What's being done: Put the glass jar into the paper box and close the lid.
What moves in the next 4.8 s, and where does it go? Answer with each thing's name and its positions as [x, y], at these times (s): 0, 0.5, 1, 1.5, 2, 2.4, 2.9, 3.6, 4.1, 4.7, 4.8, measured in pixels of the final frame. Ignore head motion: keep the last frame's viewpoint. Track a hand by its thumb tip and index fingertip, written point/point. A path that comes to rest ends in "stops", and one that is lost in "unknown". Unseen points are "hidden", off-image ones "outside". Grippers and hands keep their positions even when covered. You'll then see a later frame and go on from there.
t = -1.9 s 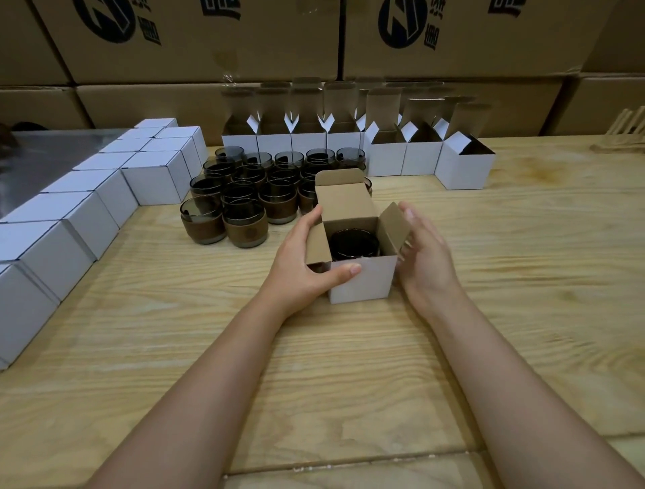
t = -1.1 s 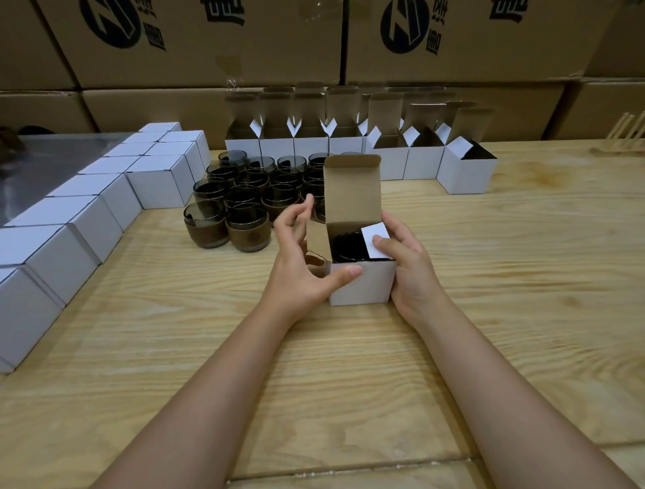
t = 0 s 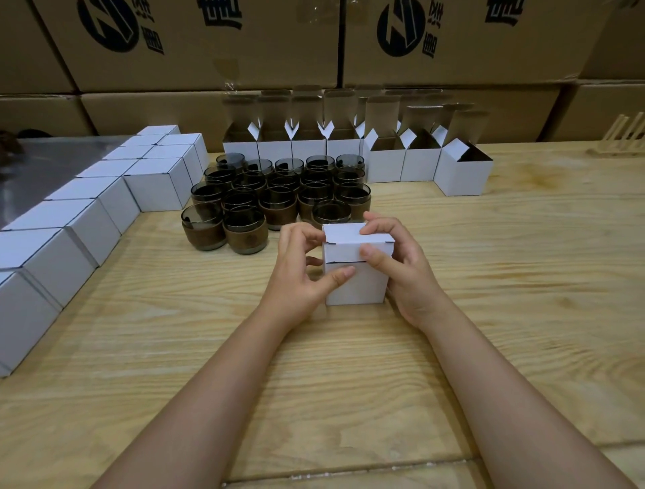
white paper box: [357, 265] [356, 264] [356, 265] [245, 278] [145, 224] [144, 199] stops
white paper box: [464, 169] [464, 169] [464, 169] [464, 169] [464, 169] [464, 169] [464, 169] [464, 169] [459, 168] [358, 224] [347, 237]
left hand: [354, 267]/[329, 236] [345, 260]/[319, 236] [333, 251]/[320, 213] [259, 285]/[236, 288] [147, 227]/[134, 218] [135, 231]/[137, 189] [269, 211]/[278, 196] [318, 261]/[324, 259] [319, 262]/[325, 263] [366, 283]/[322, 213] [363, 288]/[318, 209]
right hand: [359, 250]/[363, 234] [357, 259]/[361, 244] [376, 247]/[362, 221] [368, 241]/[351, 222] [369, 243]/[349, 227] [370, 241]/[349, 228] [368, 240]/[349, 228] [439, 194]/[429, 192] [467, 171]/[466, 174] [361, 223]/[370, 234] [345, 236]/[356, 248]

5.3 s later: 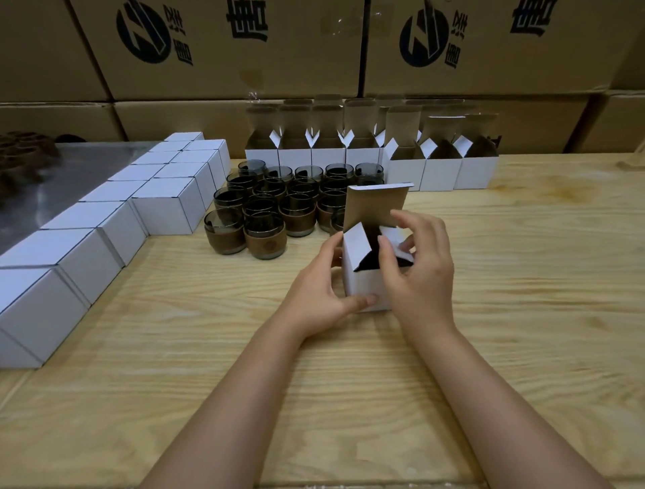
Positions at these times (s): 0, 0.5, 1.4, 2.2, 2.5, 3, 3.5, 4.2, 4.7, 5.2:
white paper box: [376, 270] [379, 271] [384, 282] [381, 256] [386, 255] [379, 278] stops
glass jar with brown sleeve: [265, 236] [265, 236] [265, 236] [260, 241] [267, 254] [331, 201] [387, 212] [388, 237] [374, 251] [380, 259]
left hand: [379, 299]/[347, 230] [380, 302]/[353, 230] [376, 307]/[344, 245] [359, 287]/[356, 268] [369, 294]/[360, 262] [377, 303]/[347, 243] [375, 303]/[344, 246] stops
right hand: [386, 237]/[391, 216] [409, 227]/[411, 210] [424, 270]/[389, 228] [262, 241]/[273, 239] [255, 254]/[272, 257] [322, 190]/[320, 157] [370, 212]/[376, 175] [373, 247]/[380, 213] [359, 257]/[368, 234] [359, 245]/[370, 230]

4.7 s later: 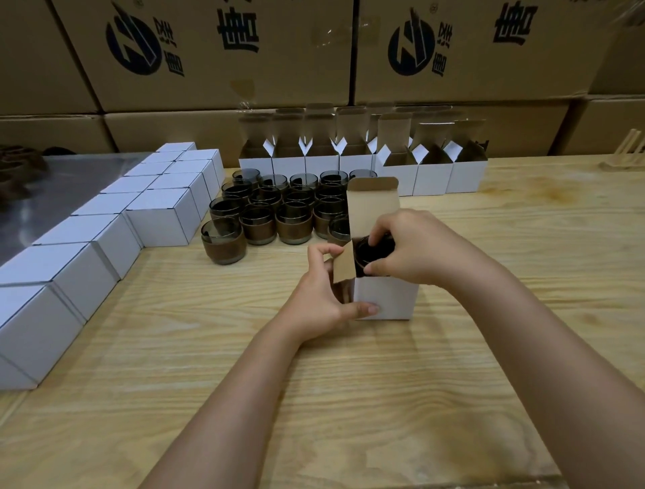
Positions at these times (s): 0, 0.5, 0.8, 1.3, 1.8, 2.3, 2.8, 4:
white paper box: [384, 285] [384, 283] [384, 282] [381, 281] [380, 278] [379, 276] [375, 274] [340, 275]
left hand: [376, 308]/[343, 252] [375, 310]/[343, 255] [377, 308]/[342, 249] [379, 308]/[359, 244] [382, 303]/[364, 237] [366, 295]/[358, 241] [353, 257]/[355, 237] [360, 284]/[336, 268]
right hand: [359, 263]/[367, 240] [359, 251]/[369, 236] [436, 241]/[429, 219] [392, 250]/[395, 218] [394, 257]/[396, 241] [390, 261]/[394, 245] [385, 264]/[391, 248] [404, 245]/[399, 221]

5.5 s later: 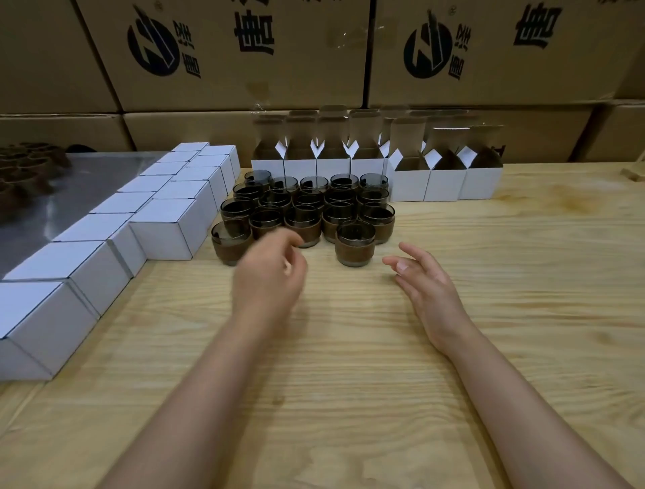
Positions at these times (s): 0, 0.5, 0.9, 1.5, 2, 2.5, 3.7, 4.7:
white paper box: [407, 177] [407, 177] [405, 176] [425, 176] [350, 280] [351, 286] [350, 292] [347, 291]
glass jar with brown sleeve: [378, 222] [378, 222] [378, 222] [378, 222] [378, 222] [378, 222] [378, 222] [401, 241]
left hand: [296, 250]/[301, 243] [318, 285]/[323, 285] [317, 287]/[321, 288] [318, 284]/[322, 285] [328, 258]/[325, 241] [338, 264]/[329, 241] [340, 277]/[330, 238] [341, 278]/[325, 236]
right hand: [394, 266]/[394, 245] [410, 232]/[398, 231] [414, 183]/[410, 181] [444, 180]/[438, 183] [367, 278]/[362, 286] [376, 251]/[362, 235] [391, 264]/[362, 234] [388, 235]/[393, 239]

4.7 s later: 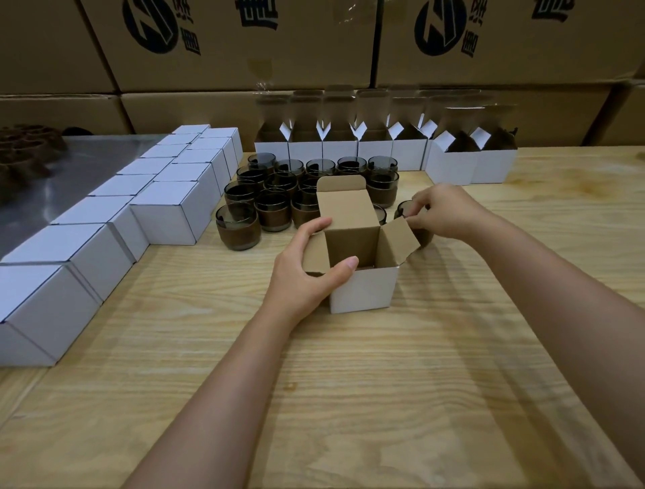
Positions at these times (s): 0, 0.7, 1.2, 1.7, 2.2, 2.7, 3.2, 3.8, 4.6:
white paper box: [362, 273] [361, 275] [363, 276] [363, 274] [362, 272] [363, 270] [364, 268] [362, 266] [350, 258]
glass jar with brown sleeve: [414, 224] [361, 228] [352, 251] [356, 252] [356, 252] hidden hidden hidden hidden
left hand: [354, 261]/[335, 217] [356, 262]/[336, 217] [359, 263]/[339, 217] [358, 263]/[335, 215] [356, 264]/[308, 221] [354, 257]/[345, 236] [351, 261]/[319, 240] [357, 255]/[329, 243] [378, 267]/[349, 256]
right hand: [400, 218]/[405, 222] [342, 222]/[334, 188] [349, 266]/[329, 237] [421, 191]/[415, 164] [375, 242]/[376, 212] [375, 240]/[382, 205] [379, 249]/[382, 234] [376, 261]/[380, 245] [374, 247]/[366, 230]

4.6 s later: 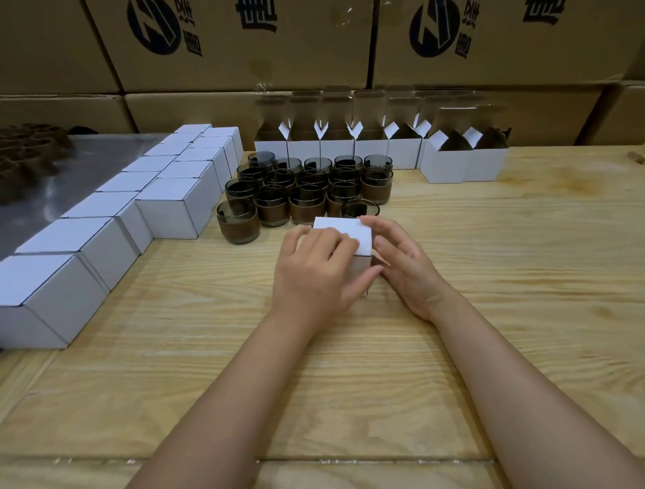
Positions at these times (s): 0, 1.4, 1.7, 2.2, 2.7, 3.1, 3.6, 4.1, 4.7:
white paper box: [345, 250] [172, 212] [185, 181] stops
white paper box: [445, 159] [445, 159] [445, 159] [445, 159] [440, 157] [444, 166] [378, 225] [373, 244] [387, 260]
left hand: [370, 258]/[343, 248] [162, 226]/[159, 203] [313, 237]/[318, 226] [338, 259]/[350, 254] [344, 263]/[353, 256] [354, 263]/[353, 249] [381, 280]/[336, 207] [379, 279]/[356, 241] [385, 288]/[356, 224]
right hand: [366, 239]/[359, 224] [380, 233]/[361, 228] [378, 234]/[363, 228] [433, 190]/[419, 193] [447, 163]/[450, 156] [452, 156]/[456, 166] [374, 234]/[379, 245] [372, 241]/[377, 253] [434, 235]/[417, 221]

